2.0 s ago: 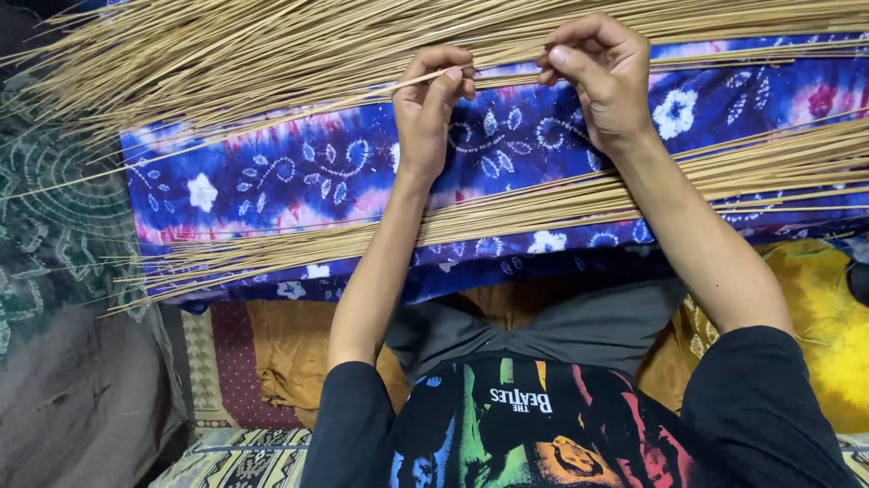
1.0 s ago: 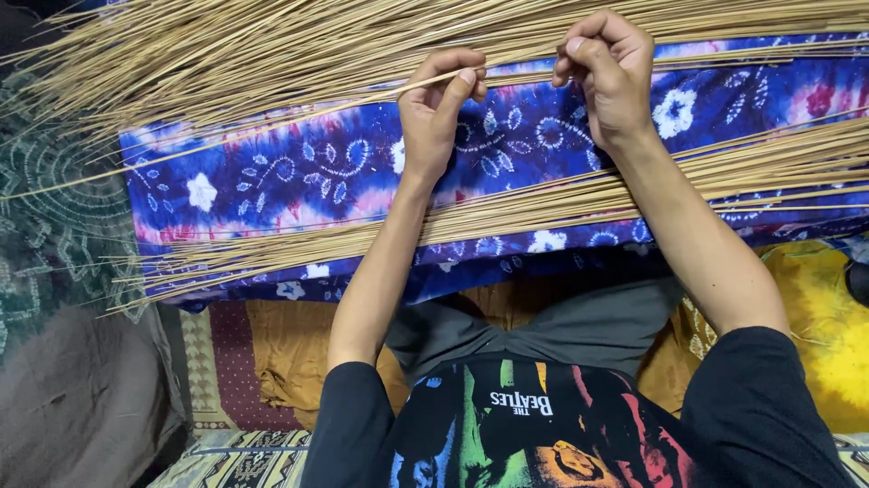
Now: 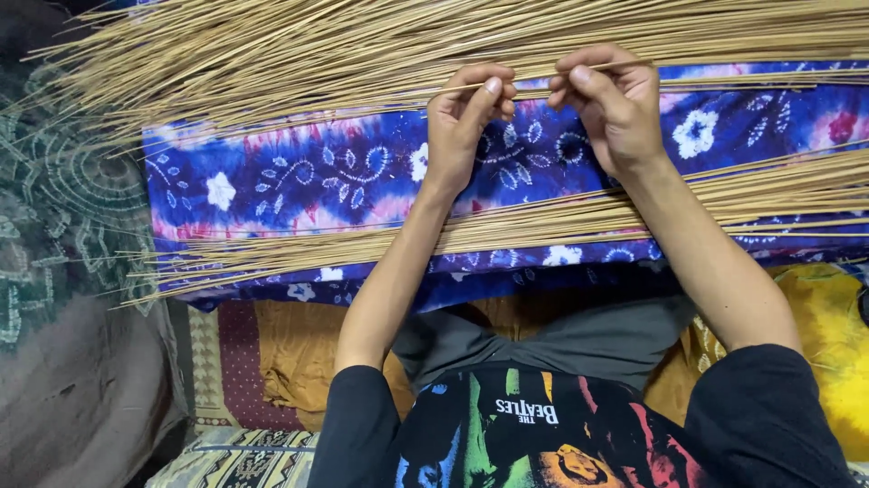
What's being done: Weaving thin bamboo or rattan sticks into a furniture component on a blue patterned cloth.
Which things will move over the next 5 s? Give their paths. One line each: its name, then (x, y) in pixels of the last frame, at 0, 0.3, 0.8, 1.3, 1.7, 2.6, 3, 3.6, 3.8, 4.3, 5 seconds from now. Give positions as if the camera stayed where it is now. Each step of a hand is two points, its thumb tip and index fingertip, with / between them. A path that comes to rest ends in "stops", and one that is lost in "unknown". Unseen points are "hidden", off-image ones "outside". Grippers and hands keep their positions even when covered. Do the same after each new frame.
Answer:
long thin rattan stick: (373, 99) (371, 107) (368, 102) (369, 99) (382, 105) (387, 95) (377, 56) (430, 98) (444, 89) (480, 80) (482, 82)
left hand: (497, 86)/(505, 71) (487, 83)/(495, 68) (481, 78)/(490, 66) (480, 79)/(492, 68) (491, 85)/(503, 75) (472, 74)/(501, 72) (377, 85)/(416, 80) (499, 89)/(512, 75) (474, 85)/(484, 73) (482, 88)/(490, 74) (467, 90)/(476, 77)
right hand: (577, 73)/(571, 61) (615, 50)/(614, 40) (605, 50)/(604, 41) (598, 56)/(594, 49) (577, 70)/(574, 61) (566, 76)/(561, 65) (602, 50)/(596, 40) (563, 79)/(557, 68) (579, 67)/(576, 56) (582, 65)/(580, 54) (599, 55)/(595, 41)

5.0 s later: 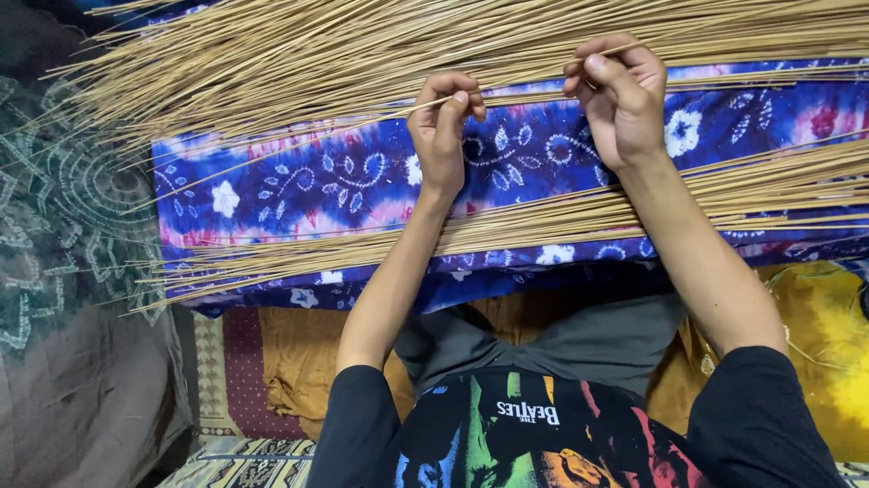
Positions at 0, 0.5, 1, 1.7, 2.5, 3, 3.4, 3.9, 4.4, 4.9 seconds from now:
long thin rattan stick: (478, 89) (471, 91) (455, 103) (442, 107) (459, 108) (477, 100) (473, 83) (486, 89) (480, 94) (478, 93)
left hand: (464, 97)/(472, 85) (462, 100)/(471, 89) (471, 106)/(480, 94) (480, 108)/(490, 99) (493, 107)/(502, 90) (489, 101)/(502, 85) (473, 90)/(484, 74) (477, 94)/(491, 81) stops
right hand: (592, 62)/(588, 49) (594, 62)/(589, 50) (572, 78)/(565, 63) (568, 81)/(571, 73) (555, 91)/(556, 78) (545, 88)/(539, 78) (562, 73)/(558, 63) (544, 77)/(542, 68) (542, 78)/(540, 68) (539, 80)/(535, 73)

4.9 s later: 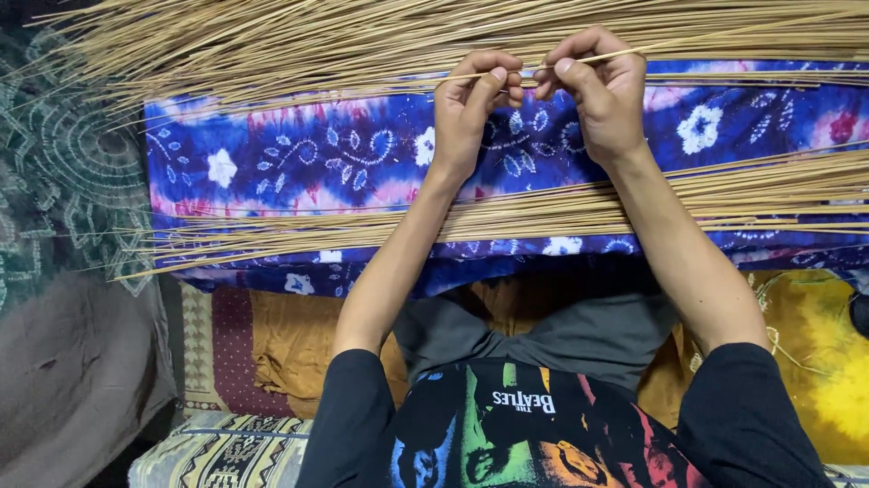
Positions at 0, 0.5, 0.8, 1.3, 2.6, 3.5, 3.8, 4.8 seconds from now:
long thin rattan stick: (496, 75) (496, 74) (498, 79) (494, 78) (484, 83) (473, 65) (472, 78) (460, 66)
left hand: (500, 74)/(514, 61) (502, 75)/(514, 61) (509, 79)/(518, 66) (504, 79)/(519, 67) (507, 84)/(520, 71) (454, 71)/(467, 60) (485, 76)/(498, 67) (460, 70)/(465, 61)

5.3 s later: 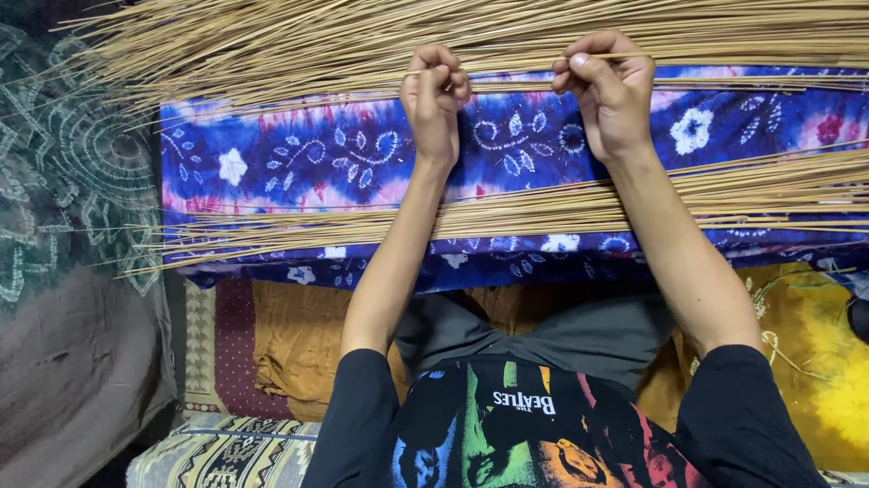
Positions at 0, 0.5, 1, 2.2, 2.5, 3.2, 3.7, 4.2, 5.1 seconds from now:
long thin rattan stick: (455, 69) (456, 73) (456, 80) (437, 85) (436, 77) (428, 78) (415, 81) (402, 82) (390, 81)
left hand: (450, 72)/(455, 65) (470, 75)/(480, 66) (476, 80)/(482, 71) (492, 82)/(498, 72) (463, 75)/(470, 66) (474, 76)/(480, 66) stops
right hand: (574, 63)/(574, 52) (574, 63)/(573, 53) (566, 69)/(568, 59) (557, 75)/(557, 63) (581, 61)/(581, 50) (587, 57)/(587, 47) (586, 58)/(585, 46) (571, 66)/(570, 56) (571, 67)/(570, 55)

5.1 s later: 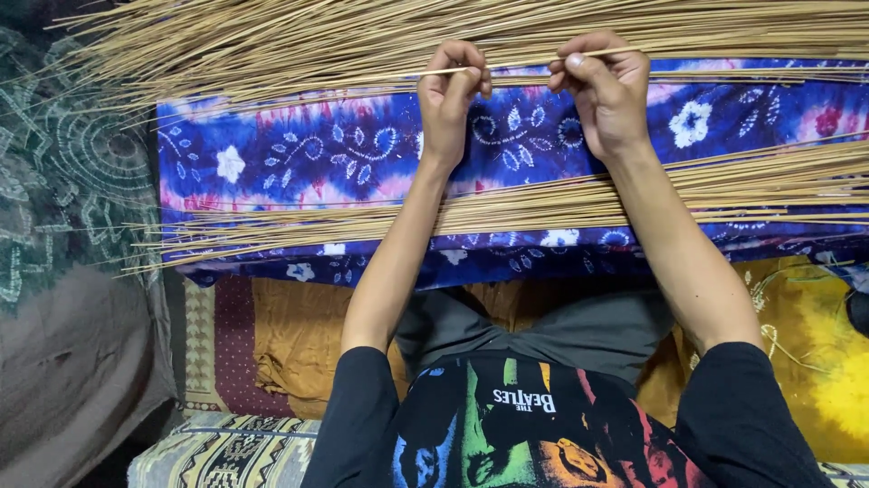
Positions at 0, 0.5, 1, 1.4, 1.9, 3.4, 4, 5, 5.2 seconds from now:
long thin rattan stick: (387, 77) (380, 79) (373, 83) (359, 92) (347, 93) (315, 92) (308, 127) (379, 84) (407, 78)
left hand: (477, 73)/(480, 63) (472, 72)/(475, 62) (476, 73)/(479, 62) (480, 73)/(484, 64) (483, 77)/(489, 67) (474, 69)/(478, 58) (508, 81)/(513, 69) (492, 64)/(502, 54) (491, 64)/(500, 54)
right hand: (570, 62)/(569, 50) (580, 56)/(577, 42) (583, 54)/(580, 41) (581, 54)/(580, 41) (567, 63)/(561, 49) (583, 50)/(577, 42) (548, 75)/(542, 69) (577, 53)/(574, 44) (576, 49)/(570, 41)

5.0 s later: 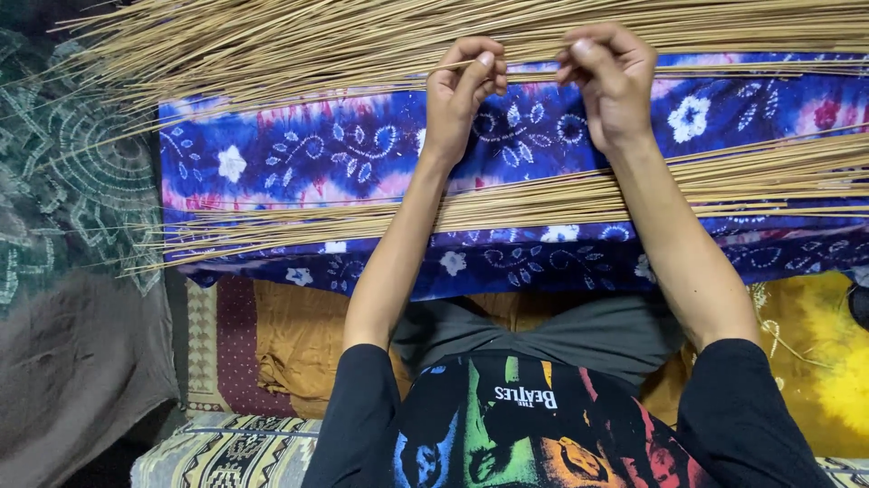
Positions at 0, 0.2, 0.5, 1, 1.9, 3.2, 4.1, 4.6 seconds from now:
long thin rattan stick: (380, 81) (407, 75) (435, 67) (452, 69) (532, 122) hidden hidden hidden
left hand: (490, 60)/(500, 50) (489, 61)/(499, 51) (488, 60)/(499, 51) (496, 63)/(505, 52) (457, 133)/(462, 123) (501, 219)/(501, 182) (484, 114)/(491, 103) (489, 82)/(496, 73)
right hand: (575, 49)/(572, 40) (574, 45)/(567, 37) (557, 57)/(553, 44) (565, 58)/(561, 46) (616, 117)/(616, 113) (786, 180)/(780, 149) (641, 90)/(650, 84) (655, 90)/(662, 78)

